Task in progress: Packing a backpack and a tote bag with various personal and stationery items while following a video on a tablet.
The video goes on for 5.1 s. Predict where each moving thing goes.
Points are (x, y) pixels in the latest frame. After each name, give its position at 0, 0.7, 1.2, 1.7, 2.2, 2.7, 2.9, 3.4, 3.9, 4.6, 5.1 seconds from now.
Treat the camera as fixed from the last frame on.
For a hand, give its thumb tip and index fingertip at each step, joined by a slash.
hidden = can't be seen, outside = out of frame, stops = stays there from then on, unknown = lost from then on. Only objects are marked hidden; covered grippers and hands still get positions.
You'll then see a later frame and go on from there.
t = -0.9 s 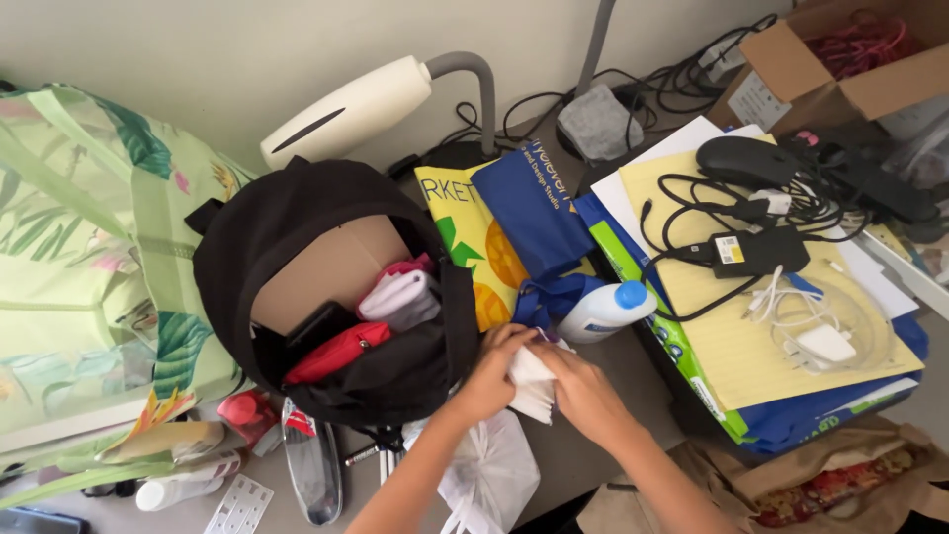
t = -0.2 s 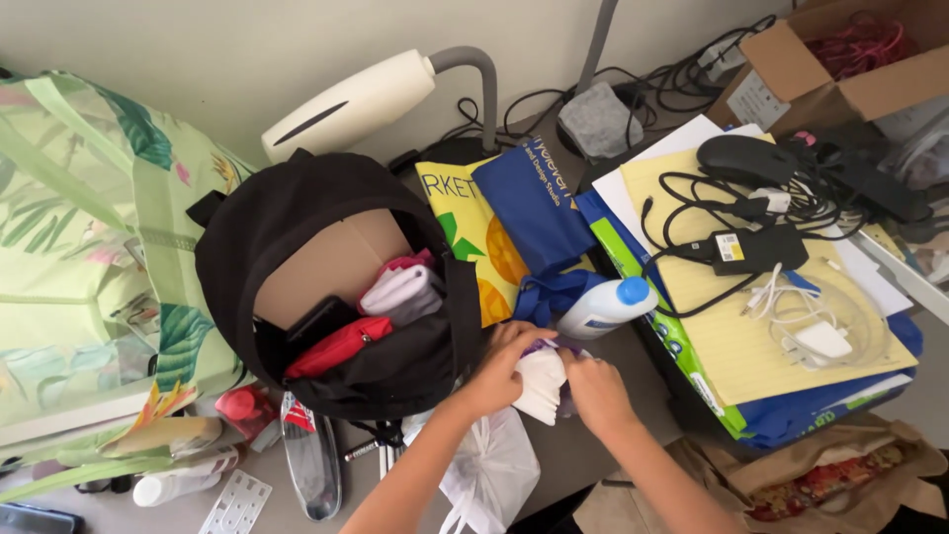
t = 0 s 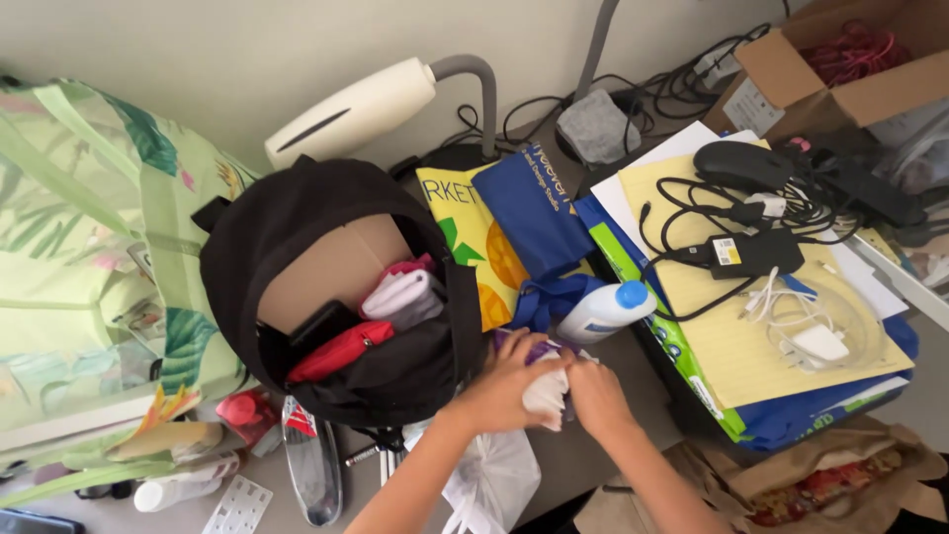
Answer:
purple pack of white liners: (546, 380) (551, 371) (518, 391) stops
green floral tote bag: (107, 270) (107, 270) (107, 270) (231, 254) (194, 256) (195, 265) (165, 267) (175, 281) stops
name card with black lettering: hidden hidden hidden hidden hidden (182, 270) (121, 270) outside outside outside outside
cosmetic tube with gold cap: hidden hidden hidden hidden hidden (166, 274) (99, 271) outside outside (253, 476) (213, 496)
left hand: (544, 421)/(570, 361) (551, 401)/(558, 352) (430, 380)/(428, 356) outside outside outside outside outside outside outside outside
right hand: (575, 376)/(570, 363) (573, 380)/(573, 354) (474, 340)/(462, 330) (89, 256)/(92, 242) (215, 272)/(182, 238) (214, 276)/(194, 253) (156, 272)/(128, 244) outside outside (248, 484)/(254, 460) outside

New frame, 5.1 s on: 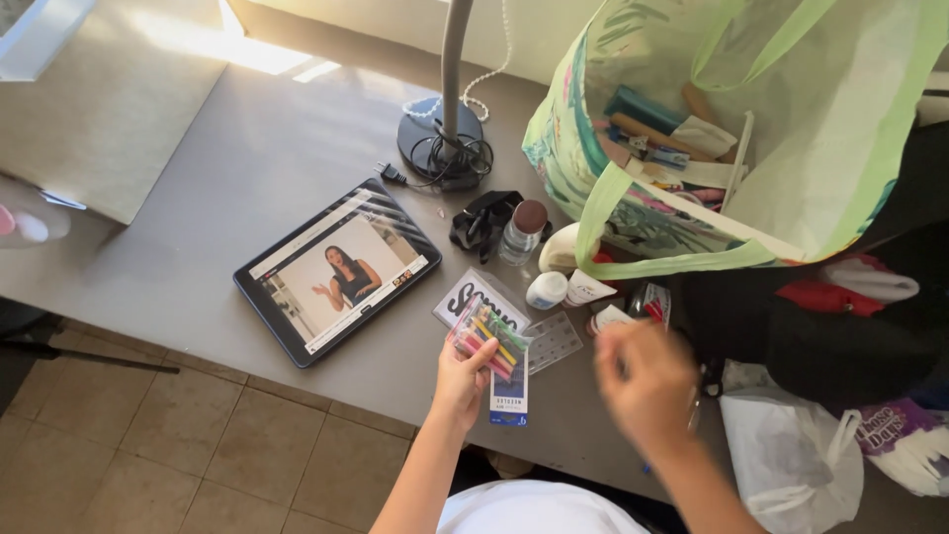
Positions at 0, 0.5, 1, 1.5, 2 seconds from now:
clear case of colored sticks: (489, 340) (479, 350) (471, 327) (457, 340) (453, 329)
blue and white needle packet: (509, 389) (546, 356) (473, 356) (437, 356) (438, 306)
name card with black lettering: (480, 304) (476, 312) (474, 303) (478, 313) (496, 315)
left hand: (492, 341)/(482, 320) (482, 350)/(460, 326) (455, 350)/(439, 323) (447, 346)/(433, 330) (460, 325)/(437, 291)
right hand: (591, 343)/(608, 325) (547, 354)/(552, 347) (478, 353)/(488, 339) (493, 348)/(484, 320) (555, 354)/(541, 330)

